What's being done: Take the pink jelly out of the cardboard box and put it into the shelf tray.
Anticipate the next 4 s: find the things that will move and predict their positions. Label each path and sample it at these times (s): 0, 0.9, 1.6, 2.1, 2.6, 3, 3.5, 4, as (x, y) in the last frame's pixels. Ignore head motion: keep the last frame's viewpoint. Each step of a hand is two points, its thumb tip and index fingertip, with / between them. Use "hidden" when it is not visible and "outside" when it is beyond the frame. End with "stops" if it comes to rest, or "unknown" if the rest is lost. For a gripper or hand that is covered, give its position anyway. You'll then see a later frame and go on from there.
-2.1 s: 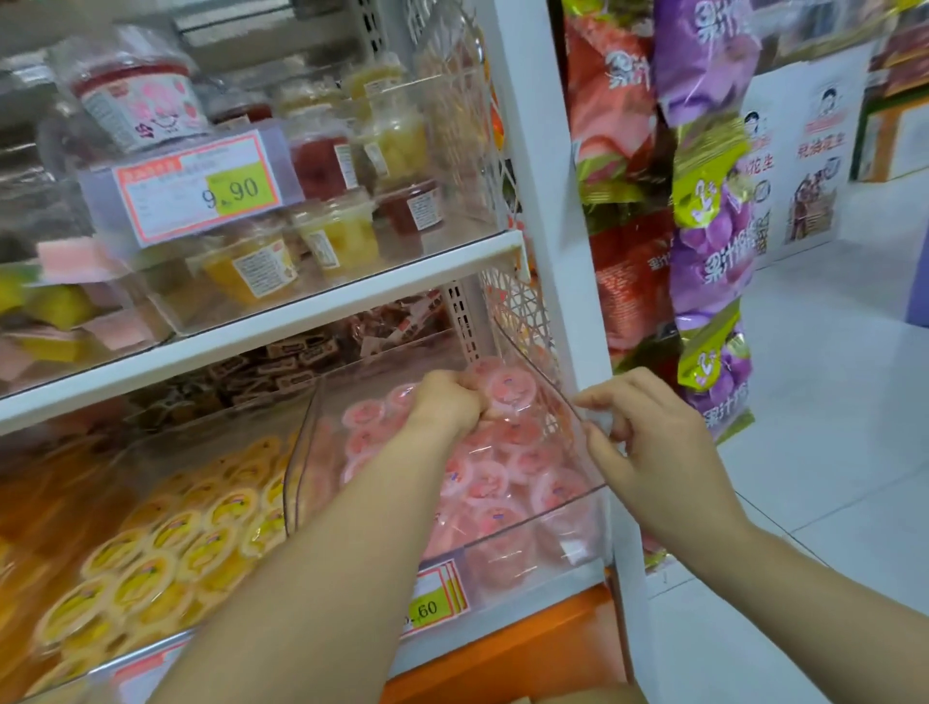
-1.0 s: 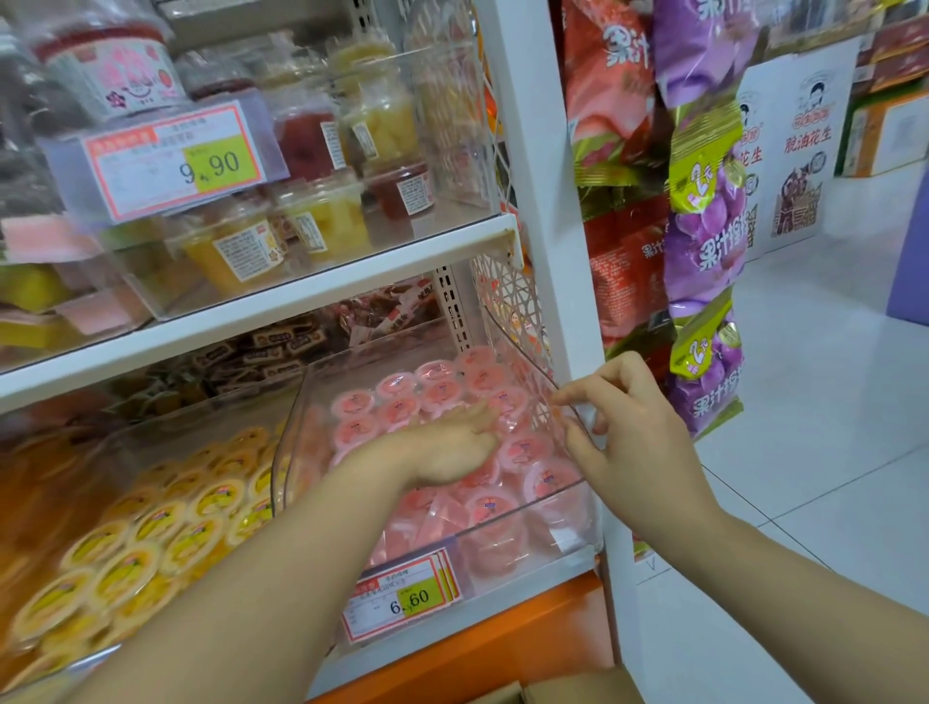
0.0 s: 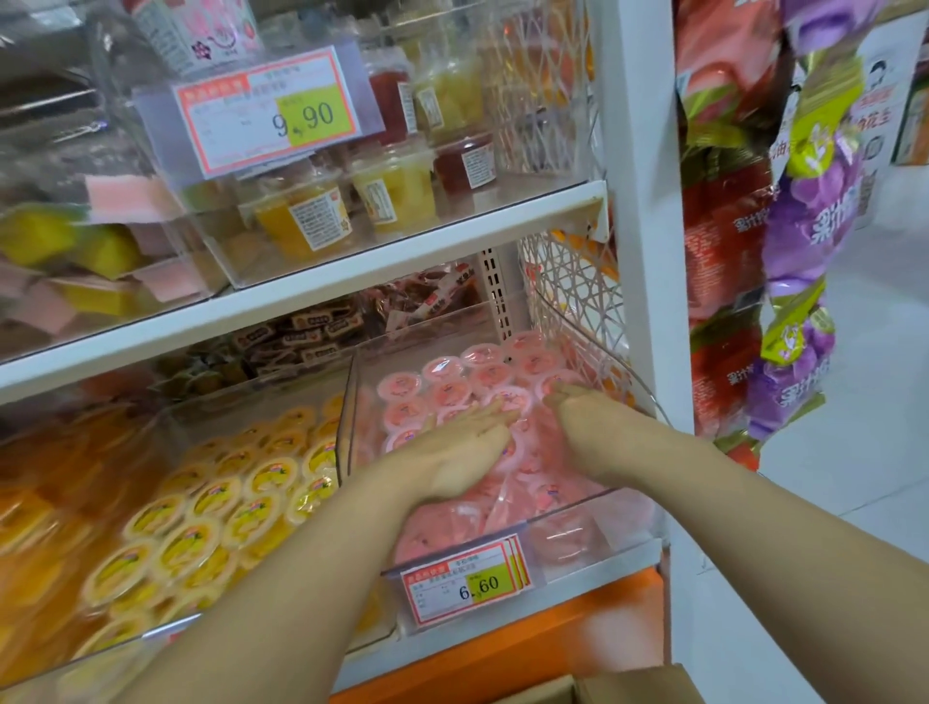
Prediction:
pink jelly cup: hidden (519, 430) (580, 408) (586, 419) hidden hidden hidden hidden
pink jelly cup: hidden hidden hidden hidden hidden (504, 492) (499, 435) (528, 434)
left hand: (499, 424)/(522, 401) (499, 433)/(498, 434) (562, 428)/(559, 423) (562, 434)/(574, 439) (491, 475)/(507, 457) (488, 501)/(505, 468) (471, 444)/(476, 429) (505, 445)/(508, 425)
right hand: (567, 430)/(543, 393) (546, 407)/(516, 397) (669, 393)/(637, 385) (653, 401)/(625, 392) (551, 458)/(504, 438) (516, 474)/(519, 496) (558, 416)/(527, 405) (614, 437)/(574, 436)

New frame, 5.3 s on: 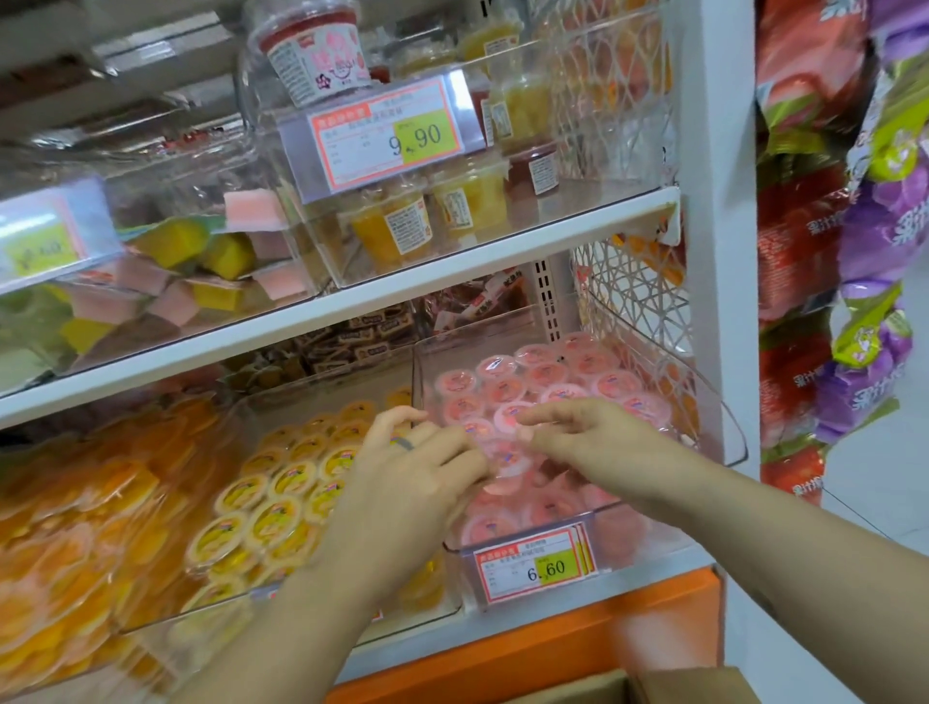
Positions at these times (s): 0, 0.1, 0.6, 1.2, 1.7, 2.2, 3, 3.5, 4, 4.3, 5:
pink jelly cup: (505, 460) (516, 455) (527, 440) (536, 416) (531, 449) (528, 450) (538, 444) hidden hidden hidden hidden
left hand: (489, 468)/(489, 482) (494, 473)/(499, 479) (505, 450)/(529, 386) (515, 407)/(508, 402) (520, 468)/(520, 454) (524, 457)/(512, 450) (535, 475)/(556, 431) (439, 631)/(482, 606) outside outside outside
right hand: (512, 432)/(505, 420) (509, 443)/(505, 418) (536, 420)/(513, 396) (541, 408)/(526, 399) (606, 436)/(565, 419) (608, 443)/(569, 424) (622, 465)/(572, 429) (573, 603)/(546, 566) outside outside outside

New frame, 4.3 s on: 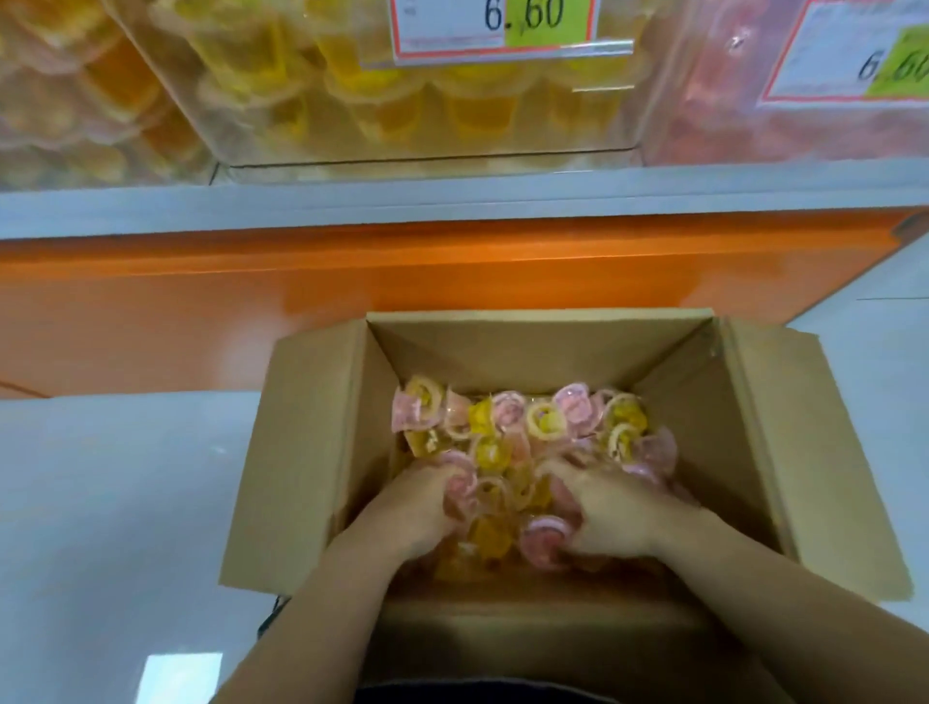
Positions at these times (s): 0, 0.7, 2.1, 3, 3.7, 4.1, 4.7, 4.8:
bunch of pink jelly cups: (508, 508) (521, 506) (559, 462) (562, 465) (709, 343) hidden outside outside
left hand: (469, 509)/(477, 460) (473, 483)/(477, 469) (524, 515)/(520, 447) (513, 487)/(521, 445) (689, 340)/(665, 250) unknown
right hand: (546, 532)/(527, 466) (558, 543)/(537, 493) (572, 488)/(545, 424) (574, 491)/(547, 434) (760, 419)/(698, 278) unknown

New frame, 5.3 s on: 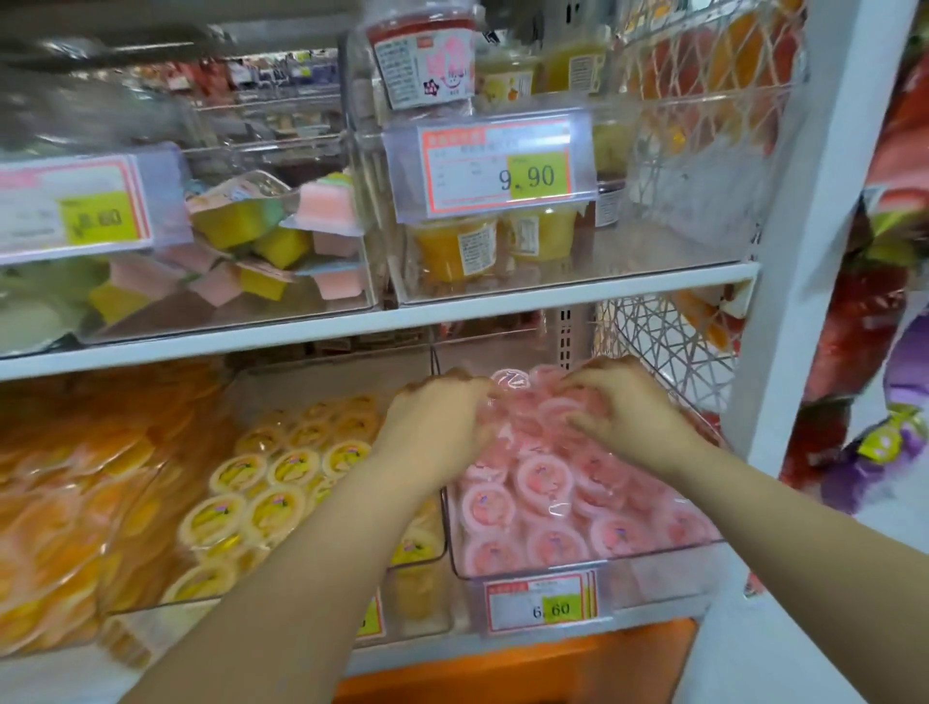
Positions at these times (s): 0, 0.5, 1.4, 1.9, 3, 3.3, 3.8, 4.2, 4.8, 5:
pink jelly cup: hidden (500, 498) (582, 524) (598, 492) (493, 501) (494, 506) (494, 506) hidden hidden hidden
pink jelly cup: hidden hidden (486, 459) (494, 423) (474, 433) (471, 433) (498, 437) (492, 491) stops
left hand: (499, 417)/(510, 383) (467, 500)/(487, 467) (479, 472)/(486, 450) (477, 434)/(476, 440) (418, 404)/(433, 429) (419, 407)/(433, 428) (453, 409)/(466, 417) (465, 510)/(489, 515) (486, 537)/(493, 535) (483, 530)/(500, 523)
right hand: (561, 418)/(547, 388) (494, 477)/(487, 467) (568, 497)/(558, 496) (580, 466)/(567, 466) (509, 501)/(478, 503) (524, 485)/(492, 483) (509, 434)/(517, 436) (507, 470)/(502, 473) (507, 502)/(481, 487) (515, 431)/(499, 398)

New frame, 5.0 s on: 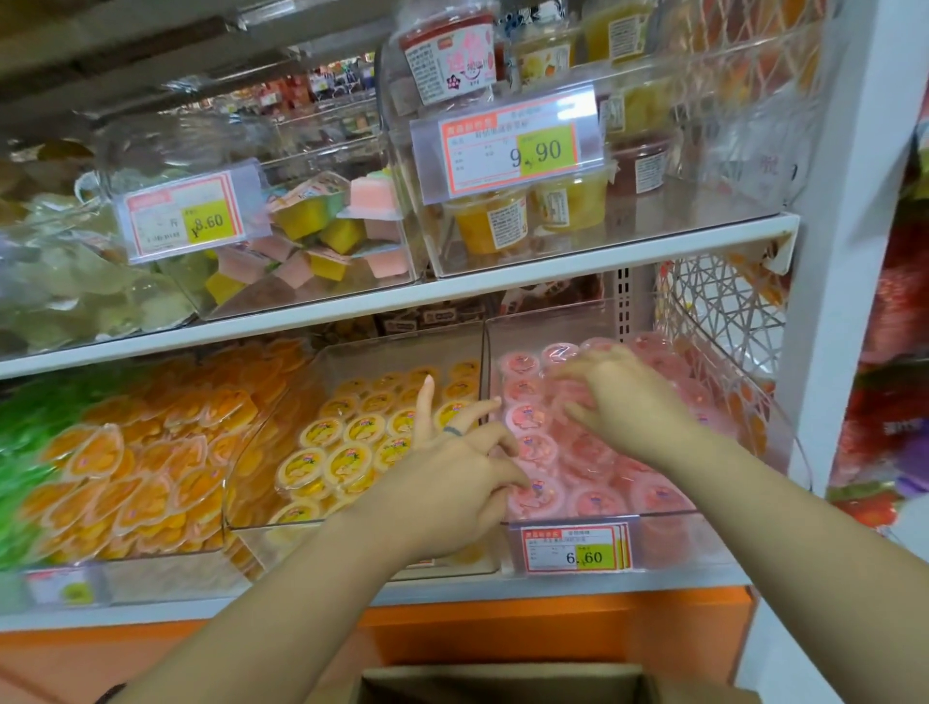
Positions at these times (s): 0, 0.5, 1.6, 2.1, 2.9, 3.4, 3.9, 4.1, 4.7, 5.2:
pink jelly cup: hidden hidden (670, 405) (670, 405) (660, 388) (678, 435) (688, 434) (689, 451) (660, 483) (670, 483)
left hand: (518, 478)/(538, 477) (513, 458)/(530, 454) (546, 459)/(572, 445) (525, 495)/(541, 481) (551, 452)/(563, 428) (645, 428)/(649, 425) (662, 426)/(649, 423) (658, 443)/(655, 442) (623, 473)/(638, 460) (598, 375)/(608, 327)
right hand: (556, 395)/(542, 366) (579, 385)/(560, 342) (611, 497)/(604, 501) (627, 494)/(595, 501) (648, 393)/(633, 364) (718, 412)/(693, 416) (681, 424)/(682, 382) (697, 445)/(687, 410) (675, 471)/(666, 470) (760, 410)/(743, 404)

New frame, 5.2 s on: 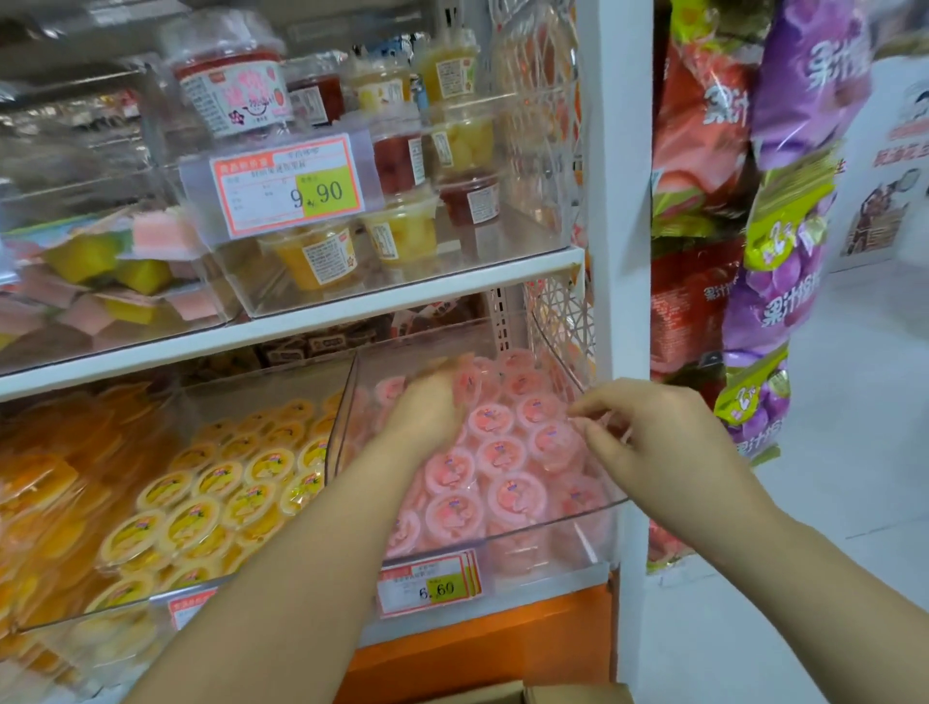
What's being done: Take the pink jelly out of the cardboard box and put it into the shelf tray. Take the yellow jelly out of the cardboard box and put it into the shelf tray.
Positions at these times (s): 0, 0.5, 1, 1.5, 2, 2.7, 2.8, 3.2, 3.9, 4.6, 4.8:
pink jelly cup: (470, 382) (474, 381) (553, 448) (559, 434) (558, 439) hidden hidden hidden hidden hidden hidden
left hand: (460, 396)/(469, 348) (467, 382)/(483, 374) (544, 426)/(548, 425) (562, 443)/(567, 428) (531, 471)/(556, 439) (388, 657)/(415, 652) outside outside outside outside outside
right hand: (577, 423)/(563, 418) (598, 427)/(584, 425) (599, 422)/(586, 422) (603, 424)/(588, 421) (566, 483)/(535, 466) (504, 578)/(508, 573) (494, 642)/(496, 637) outside outside outside outside

